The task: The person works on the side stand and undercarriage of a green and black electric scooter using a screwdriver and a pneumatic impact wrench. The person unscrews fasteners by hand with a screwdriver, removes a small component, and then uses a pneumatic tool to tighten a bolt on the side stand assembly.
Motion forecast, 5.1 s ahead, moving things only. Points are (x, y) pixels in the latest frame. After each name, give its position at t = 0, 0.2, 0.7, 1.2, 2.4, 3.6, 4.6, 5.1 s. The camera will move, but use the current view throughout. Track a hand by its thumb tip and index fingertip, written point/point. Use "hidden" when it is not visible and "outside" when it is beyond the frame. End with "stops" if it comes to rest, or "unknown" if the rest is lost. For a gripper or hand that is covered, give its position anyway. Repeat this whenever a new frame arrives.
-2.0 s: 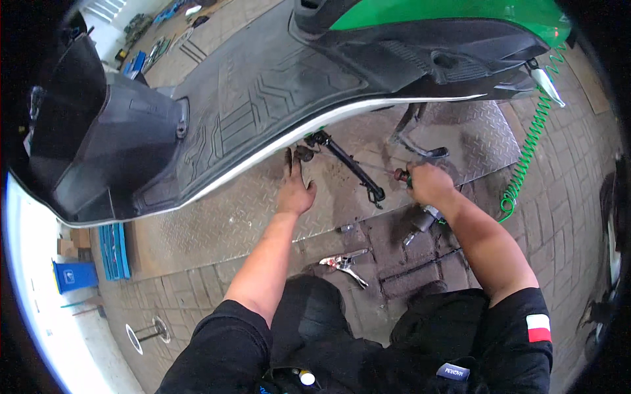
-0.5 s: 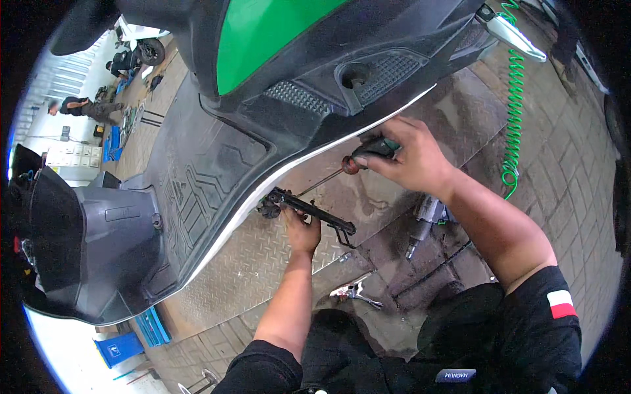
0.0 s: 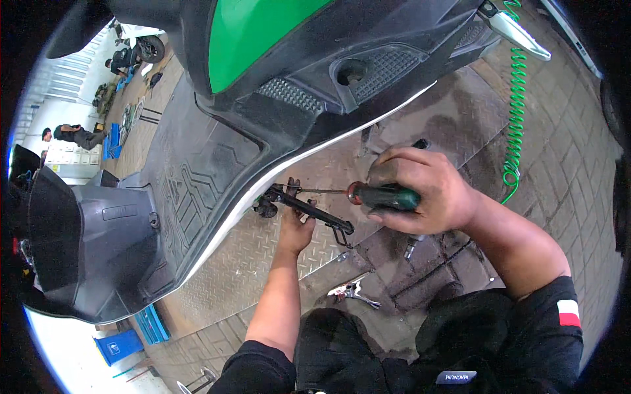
long screwdriver with green and red handle: (353, 193) (367, 189) (370, 232) (362, 247) (321, 263) (300, 268) (281, 261) (286, 244)
left hand: (310, 216)/(294, 186) (306, 221)/(290, 186) (312, 217)/(294, 186) (288, 253)/(292, 226) (343, 289)/(329, 257) (304, 289)/(296, 271) (282, 283)/(282, 283) (289, 263)/(281, 245)
right hand: (385, 213)/(375, 186) (406, 212)/(389, 185) (408, 261)/(382, 236) (386, 278)/(369, 246) (307, 187)/(304, 169) (312, 187)/(307, 180) (315, 183)/(300, 174) (321, 183)/(303, 174)

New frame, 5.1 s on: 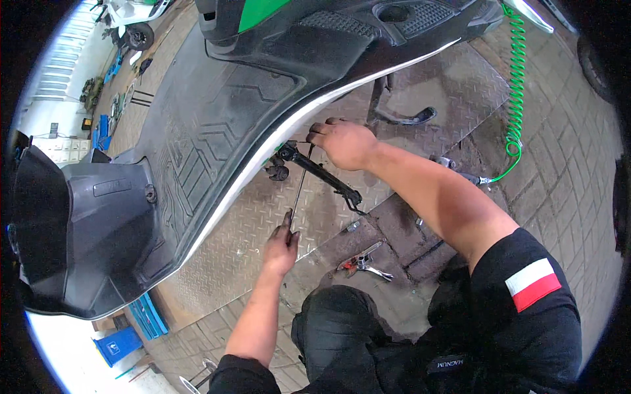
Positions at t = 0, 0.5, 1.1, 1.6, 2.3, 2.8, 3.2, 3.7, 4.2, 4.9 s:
long screwdriver with green and red handle: (294, 215) (326, 202) (327, 204) (310, 211) (303, 217) (299, 221) (297, 223) (290, 225) (283, 226) (259, 227)
black scooter side stand: (324, 175) (324, 175) (324, 175) (324, 175) (307, 184) (308, 184) (307, 182) (308, 181) (305, 183) (304, 185)
left hand: (298, 235)/(289, 216) (337, 221)/(325, 207) (338, 226)/(323, 205) (313, 238)/(308, 216) (309, 242)/(302, 236) (300, 249)/(294, 243) (296, 253)/(291, 247) (296, 244)/(288, 249) (276, 237)/(271, 250) (261, 242)/(249, 250)
right hand: (334, 146)/(315, 137) (329, 146)/(316, 139) (333, 151)/(318, 141) (337, 174)/(331, 145) (333, 213)/(331, 204) (324, 213)/(332, 208) (327, 212)/(330, 211) (327, 211)/(329, 212) (326, 213)/(327, 215) (317, 213)/(319, 217)

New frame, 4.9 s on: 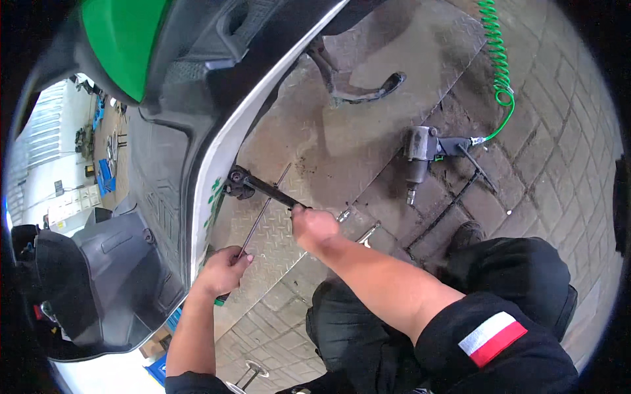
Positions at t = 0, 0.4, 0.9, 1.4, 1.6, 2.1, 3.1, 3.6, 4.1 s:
long screwdriver with green and red handle: (246, 241) (243, 233) (252, 235) (245, 239) (247, 247) (227, 298) (324, 258) (348, 247) hidden
black scooter side stand: (275, 194) (275, 194) (279, 192) (280, 189) (281, 188) (285, 180) (281, 196) stops
left hand: (250, 255)/(243, 263) (237, 249)/(235, 240) (255, 247)/(254, 260) (246, 254)/(241, 256) (248, 262)/(244, 265) (216, 307)/(215, 305) (332, 280)/(338, 270) (354, 268)/(365, 258) (360, 270)/(355, 260)
right hand: (299, 215)/(305, 217) (299, 213)/(304, 218) (303, 218)/(306, 215) (305, 214)/(308, 213) (308, 215)/(312, 214) (314, 210)/(318, 207) (362, 306)/(372, 274) (350, 296)/(352, 273) (356, 256)/(361, 231)

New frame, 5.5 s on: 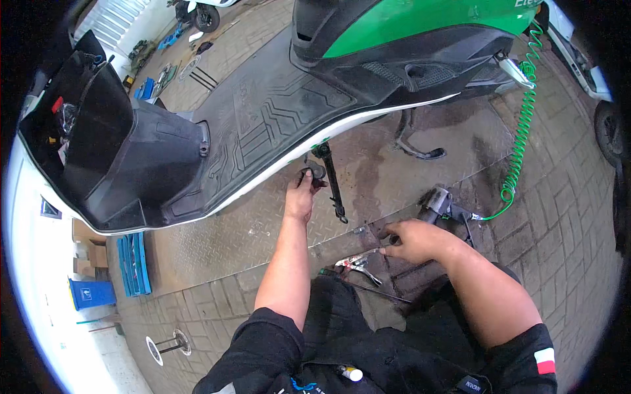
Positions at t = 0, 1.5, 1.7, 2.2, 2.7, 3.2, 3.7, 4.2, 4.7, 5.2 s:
small black side stand switch: (314, 172) hidden hidden hidden hidden hidden (309, 162) (317, 156) (316, 155) (323, 153)
left hand: (309, 170)/(315, 168) (325, 183)/(316, 178) (330, 257)/(323, 245) (335, 284)/(327, 270) (335, 284)/(328, 270) (330, 253)/(323, 242) (315, 159)/(317, 159) (309, 154)/(312, 152) (311, 155)/(313, 155) (318, 152)/(313, 150)
right hand: (384, 252)/(389, 233) (340, 166)/(343, 152) (340, 164)/(342, 148) (346, 157)/(345, 141) (343, 156)/(345, 138) (341, 156)/(343, 140) (337, 159)/(336, 145) (332, 161)/(334, 146) (332, 157)/(333, 147) (332, 160)/(342, 149)

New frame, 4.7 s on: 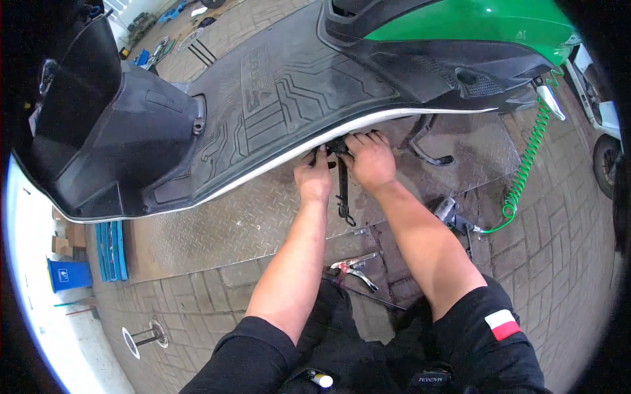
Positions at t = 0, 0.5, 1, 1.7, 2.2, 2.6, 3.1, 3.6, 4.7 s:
black scooter side stand: (343, 185) (343, 185) (343, 185) (343, 185) (333, 180) (342, 177) (386, 131) (400, 128) (400, 128)
left hand: (322, 146)/(323, 147) (332, 145)/(325, 141) (326, 144)/(322, 141) (333, 144)/(317, 139) (329, 144)/(312, 140) (328, 144)/(313, 141) (325, 142)/(310, 141) (327, 139)/(317, 139) (335, 147)/(329, 142)
right hand: (347, 152)/(349, 141) (346, 155)/(357, 145) (346, 154)/(355, 145) (342, 169)/(354, 156) (333, 211)/(336, 192) (351, 207)/(350, 189) (411, 135)/(416, 131) (420, 145)/(434, 138) (348, 149)/(354, 147)

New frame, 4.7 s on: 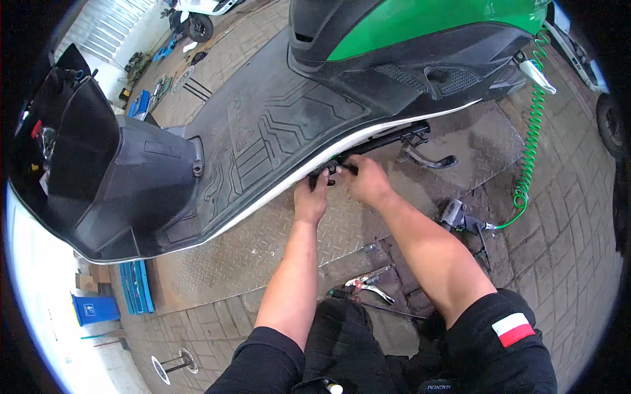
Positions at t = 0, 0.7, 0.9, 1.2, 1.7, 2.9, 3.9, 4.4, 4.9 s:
small black side stand switch: (326, 171) (322, 177) (325, 179) (320, 178) (318, 179) (303, 176) (317, 174) (312, 164) (296, 173)
left hand: (325, 170)/(320, 165) (326, 171)/(318, 166) (328, 173)/(323, 168) (326, 172)/(326, 168) (324, 171)/(323, 167) (316, 168)/(315, 164) (323, 167)/(321, 162) (314, 167)/(315, 168) (374, 257)/(365, 246)
right hand: (339, 170)/(346, 166) (342, 176)/(335, 162) (342, 178)/(339, 169) (341, 177)/(337, 168) (340, 178)/(337, 167) (334, 177)/(329, 166) (335, 177)/(334, 166) (461, 235)/(463, 222) (471, 240)/(471, 216)

